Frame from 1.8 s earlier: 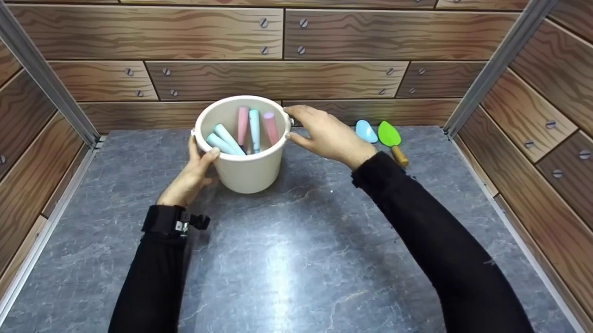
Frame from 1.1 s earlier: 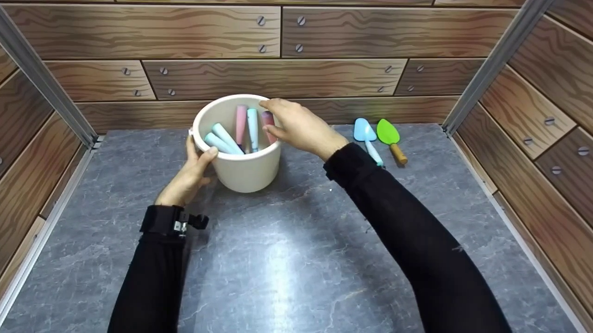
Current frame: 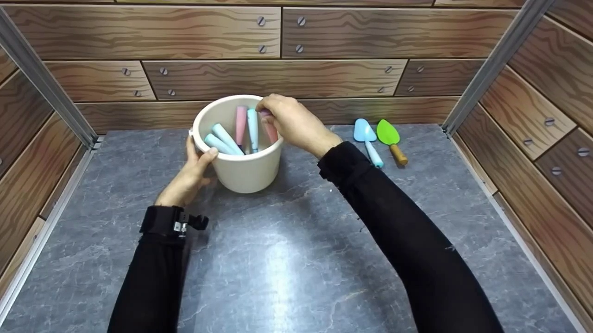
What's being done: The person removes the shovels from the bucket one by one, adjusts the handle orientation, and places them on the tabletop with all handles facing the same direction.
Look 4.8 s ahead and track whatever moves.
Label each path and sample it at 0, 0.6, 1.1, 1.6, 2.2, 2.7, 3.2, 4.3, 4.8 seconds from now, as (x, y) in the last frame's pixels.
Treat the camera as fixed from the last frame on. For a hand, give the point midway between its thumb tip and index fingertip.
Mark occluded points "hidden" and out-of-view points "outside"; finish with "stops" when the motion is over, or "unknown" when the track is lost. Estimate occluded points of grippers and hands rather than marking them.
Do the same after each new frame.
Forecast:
purple shovel with pink handle: (272, 134) (271, 128) (276, 115) (292, 97) (313, 84) (332, 84) (341, 96) (352, 119) (354, 128)
right hand: (271, 122) (273, 109) (281, 94) (302, 72) (330, 57) (347, 61) (355, 77) (364, 102) (364, 112)

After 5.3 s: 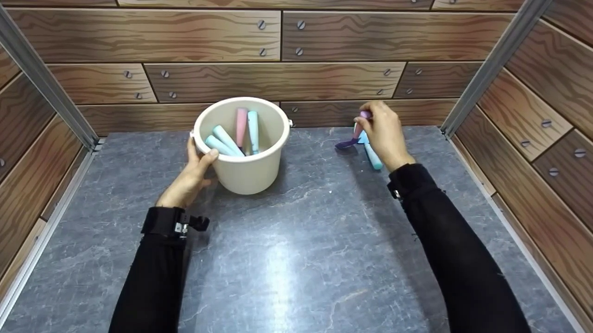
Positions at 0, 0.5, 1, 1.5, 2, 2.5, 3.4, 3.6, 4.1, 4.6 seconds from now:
purple shovel with pink handle: (356, 137) (354, 142) (349, 151) (346, 152) (344, 150) (344, 146) stops
right hand: (365, 120) (362, 133) (353, 159) (352, 170) (350, 171) (349, 168) (351, 173) (352, 171) (342, 151) (329, 137)

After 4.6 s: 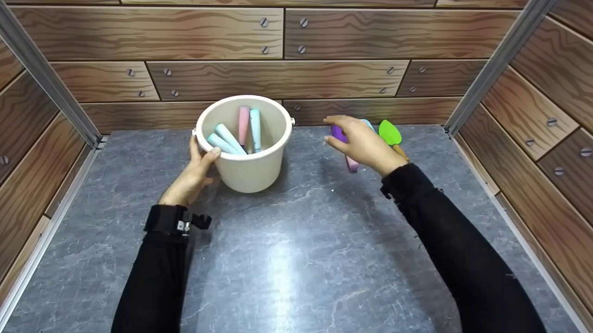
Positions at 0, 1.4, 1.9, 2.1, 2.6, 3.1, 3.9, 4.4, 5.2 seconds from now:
cream plastic bucket: (246, 147) (246, 147) (246, 147) (245, 148) (264, 154) stops
light blue shovel: (223, 145) (223, 145) (223, 145) (223, 145) (223, 145) (239, 148) (246, 141) (257, 132) (274, 121)
left hand: (218, 145) (218, 145) (218, 145) (219, 145) (238, 147) (241, 149) stops
right hand: (332, 135) (278, 122) (257, 131) (254, 139) (250, 146) (246, 158) (258, 146) (267, 130) (284, 111)

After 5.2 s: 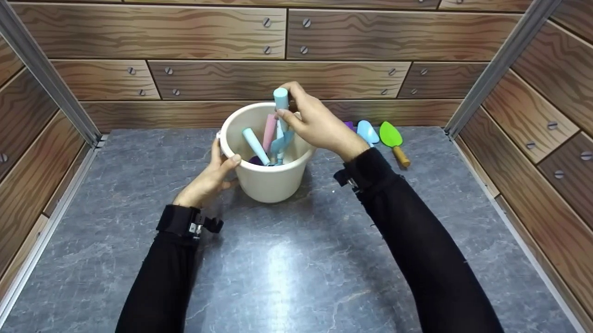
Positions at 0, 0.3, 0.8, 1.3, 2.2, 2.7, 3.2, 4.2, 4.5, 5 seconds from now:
light blue shovel: (284, 122) (293, 116) (312, 108) (330, 100) (350, 104) (349, 118) (345, 129) (337, 141) stops
right hand: (286, 111) (298, 106) (322, 94) (343, 86) (364, 97) (362, 111) (357, 123) (348, 137) (346, 139) (342, 144)

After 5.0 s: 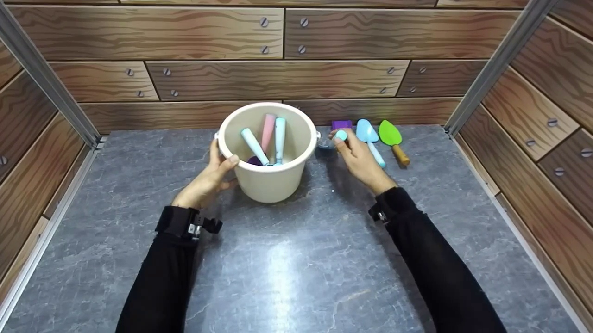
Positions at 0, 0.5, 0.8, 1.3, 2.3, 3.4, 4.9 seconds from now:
right hand: (341, 143) (334, 156) (334, 159) (332, 164) (331, 150) (314, 119) (272, 143)

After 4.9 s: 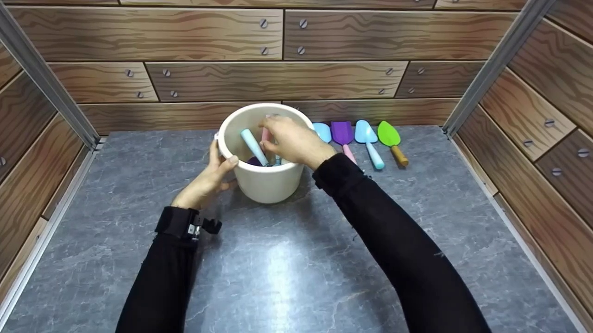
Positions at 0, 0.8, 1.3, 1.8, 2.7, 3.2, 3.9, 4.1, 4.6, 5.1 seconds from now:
light blue shovel: (278, 159) (278, 156) (276, 147) (270, 149) (273, 139) (291, 128) (317, 112) (326, 106) (347, 98) (363, 97)
right hand: (272, 144) (277, 142) (281, 134) (273, 139) (286, 122) (309, 109) (340, 96) (351, 92) (373, 90) (391, 94)

